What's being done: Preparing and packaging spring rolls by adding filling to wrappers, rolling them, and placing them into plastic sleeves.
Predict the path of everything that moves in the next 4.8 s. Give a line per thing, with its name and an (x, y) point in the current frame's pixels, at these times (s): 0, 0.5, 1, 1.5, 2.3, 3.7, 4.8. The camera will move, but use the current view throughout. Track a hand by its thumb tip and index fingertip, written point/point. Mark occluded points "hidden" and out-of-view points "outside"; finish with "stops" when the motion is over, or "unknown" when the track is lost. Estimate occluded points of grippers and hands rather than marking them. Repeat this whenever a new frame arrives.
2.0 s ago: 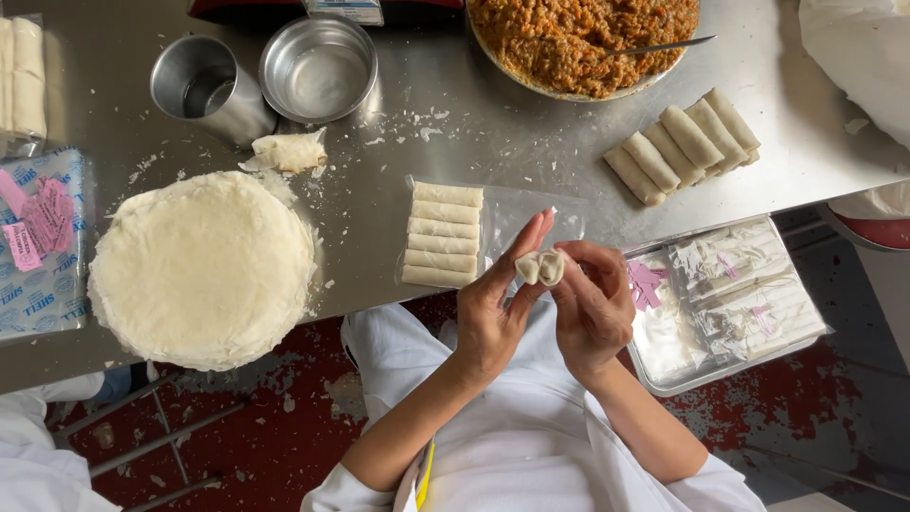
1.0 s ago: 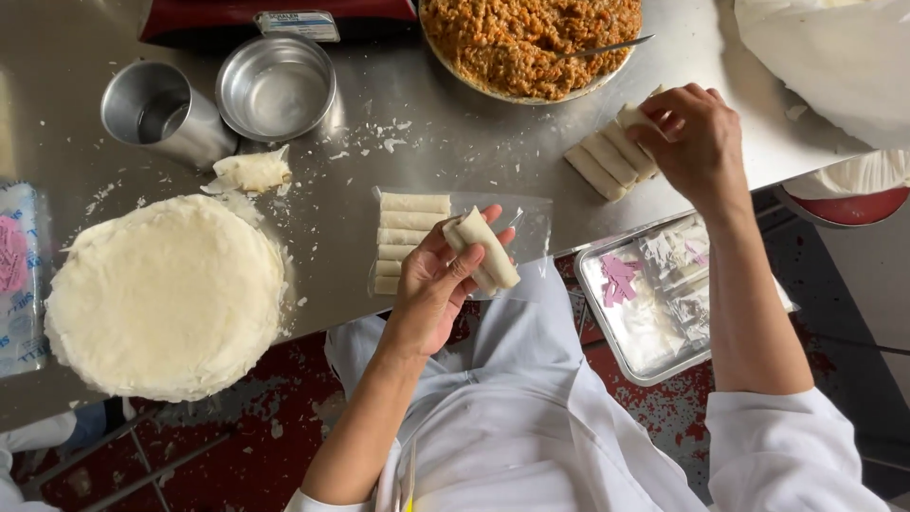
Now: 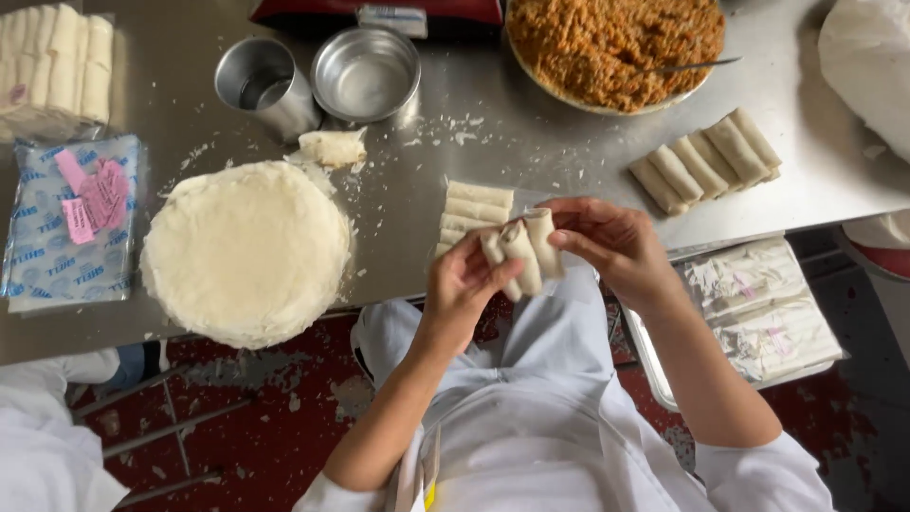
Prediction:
bunch of spring rolls: (520, 255) (513, 263) (518, 280) (524, 235) (675, 239) (512, 255) (515, 268)
left hand: (519, 262)/(512, 229) (511, 271)/(515, 225) (529, 279)/(498, 170) (510, 232)/(517, 205) (474, 290)/(512, 189) (474, 281)/(461, 228) (509, 288)/(498, 245)
right hand: (550, 239)/(545, 216) (534, 264)/(538, 231) (526, 259)/(507, 206) (564, 225)/(557, 201) (695, 259)/(692, 222) (538, 256)/(516, 225) (557, 275)/(518, 241)

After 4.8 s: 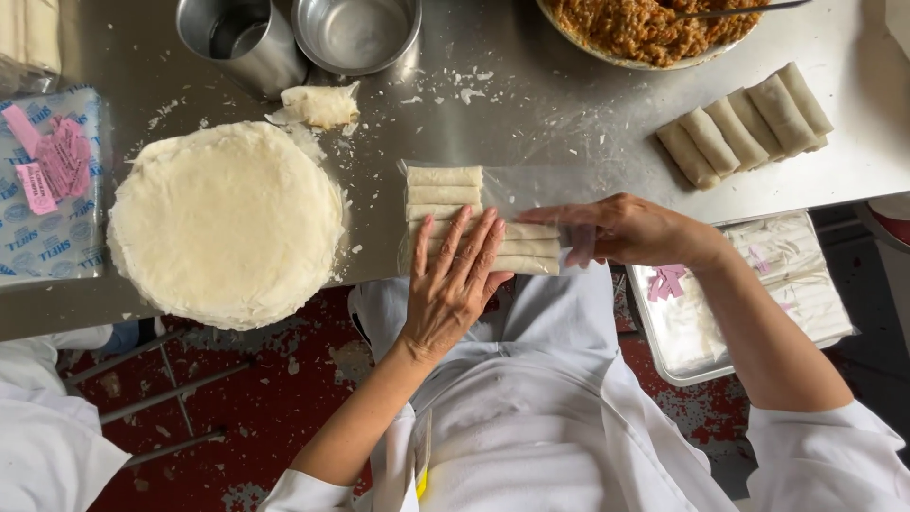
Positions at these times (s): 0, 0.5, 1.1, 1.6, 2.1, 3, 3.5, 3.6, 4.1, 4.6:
bunch of spring rolls: (698, 148) (698, 148) (698, 148) (726, 150) (700, 154) (637, 195) (595, 238) (574, 253) (566, 241) (644, 187)
left hand: (517, 270)/(506, 222) (540, 279)/(540, 216) (675, 169)/(679, 124) (703, 157)/(710, 126) (704, 145)/(704, 122) (644, 183)/(646, 163) (614, 259)/(611, 228) (589, 263)/(589, 235) (583, 244)/(579, 208) (662, 187)/(653, 164)
right hand: (570, 255)/(528, 217) (574, 262)/(550, 190) (817, 130)/(801, 118) (744, 147)/(786, 104) (720, 158)/(740, 117) (648, 211)/(684, 155) (604, 272)/(622, 219) (616, 269)/(623, 223) (683, 150)/(694, 152) (726, 159)/(745, 134)

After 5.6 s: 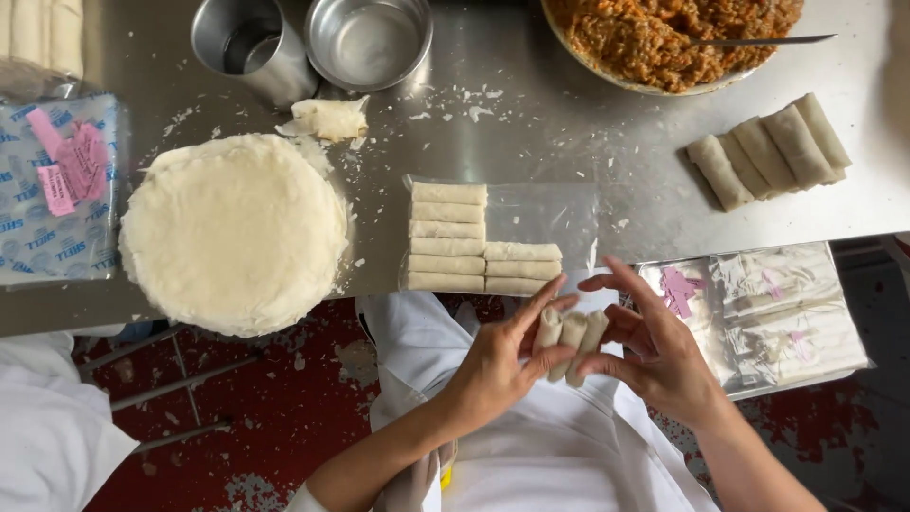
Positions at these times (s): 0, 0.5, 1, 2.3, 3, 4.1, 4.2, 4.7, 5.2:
bunch of spring rolls: (570, 343) (558, 282) (568, 262) (541, 283) (543, 279) (718, 253) (695, 272) (614, 220) (565, 222)
left hand: (572, 353)/(560, 276) (532, 300)/(539, 244) (554, 292)/(503, 183) (544, 288)/(531, 212) (556, 280)/(557, 215) (557, 225)/(604, 200) (558, 223)/(615, 223) (590, 219)/(585, 217) (607, 184)/(602, 189)
right hand: (586, 361)/(600, 274) (601, 268)/(600, 246) (579, 272)/(586, 226) (567, 291)/(569, 246) (552, 277)/(550, 244) (727, 277)/(723, 241) (719, 276)/(706, 242) (623, 228)/(628, 193) (589, 235)/(602, 208)

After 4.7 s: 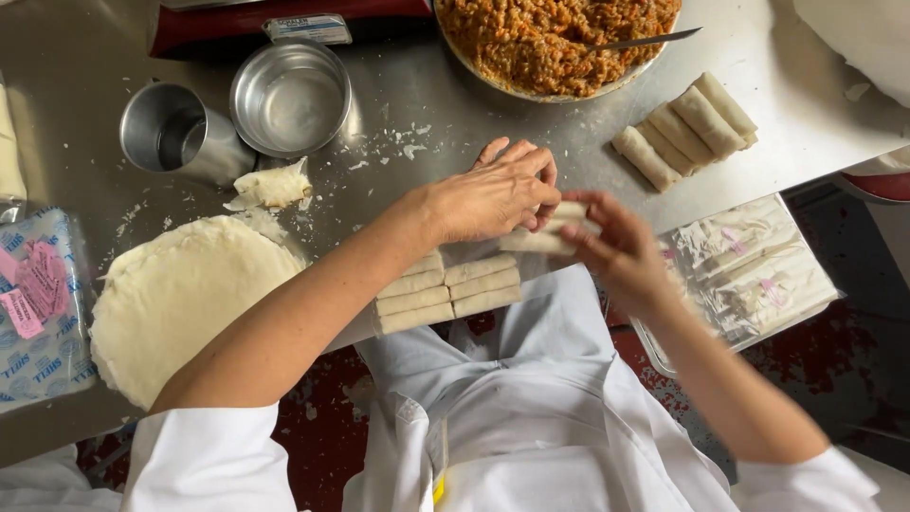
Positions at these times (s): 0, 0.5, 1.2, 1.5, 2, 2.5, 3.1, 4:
bunch of spring rolls: (547, 229) (506, 239) (462, 234) (469, 234) (469, 234) (469, 234) (469, 234) hidden
left hand: (533, 227)/(527, 227) (542, 190)/(538, 196) (529, 185)/(525, 186) (524, 190)/(522, 188) (431, 223)/(442, 216) (491, 266)/(459, 209) (504, 305)/(451, 219) (516, 208)/(506, 224)
right hand: (562, 231)/(561, 196) (535, 243)/(542, 214) (534, 222)/(524, 199) (540, 208)/(530, 195) (512, 208)/(504, 210) (525, 219)/(506, 212) (544, 249)/(535, 198) (546, 294)/(568, 240)

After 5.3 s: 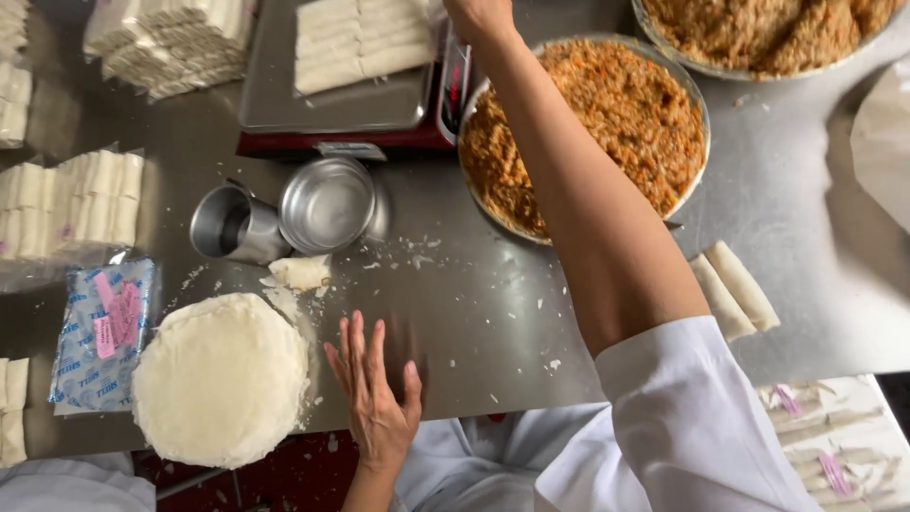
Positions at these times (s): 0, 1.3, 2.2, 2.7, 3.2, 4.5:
clear plastic sleeve of spring rolls: (364, 38) hidden (565, 340) stops
thin round spring roll wrapper: hidden hidden (163, 429) (180, 417) (196, 403) (368, 388)
left hand: (406, 363)/(378, 324) (413, 375)/(385, 332) (419, 463)/(402, 390) (164, 481)/(158, 462) (148, 426)/(131, 428) (365, 477)/(367, 417)

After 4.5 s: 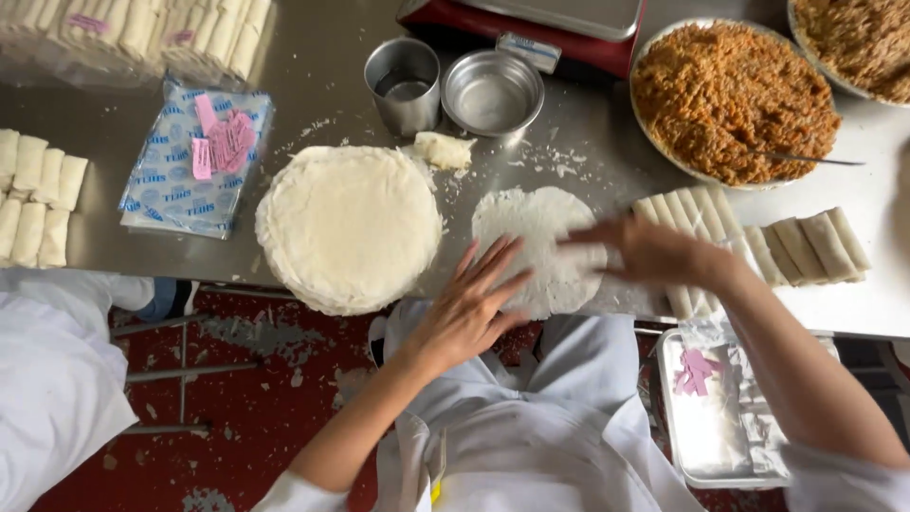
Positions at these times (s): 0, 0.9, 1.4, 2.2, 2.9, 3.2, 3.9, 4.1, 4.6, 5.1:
metal fork: (810, 159) (810, 159) (810, 159) (810, 159) (777, 109) (816, 117) (766, 124) (819, 116) (578, 272) (591, 274)
left hand: (532, 321)/(535, 274) (525, 318)/(556, 273) (523, 324)/(563, 286) (518, 299)/(521, 258) (551, 301)/(556, 258) (547, 304)/(556, 259) (548, 304)/(554, 263) (546, 306)/(554, 263) (513, 303)/(496, 229) (517, 303)/(498, 254)
right hand: (580, 270)/(557, 243) (532, 253)/(532, 197) (486, 256)/(477, 200) (884, 147)/(885, 152) (804, 112)/(794, 106) (819, 123)/(821, 113) (787, 136)/(786, 126) (818, 131)/(818, 125) (603, 290)/(595, 281) (632, 280)/(615, 273)

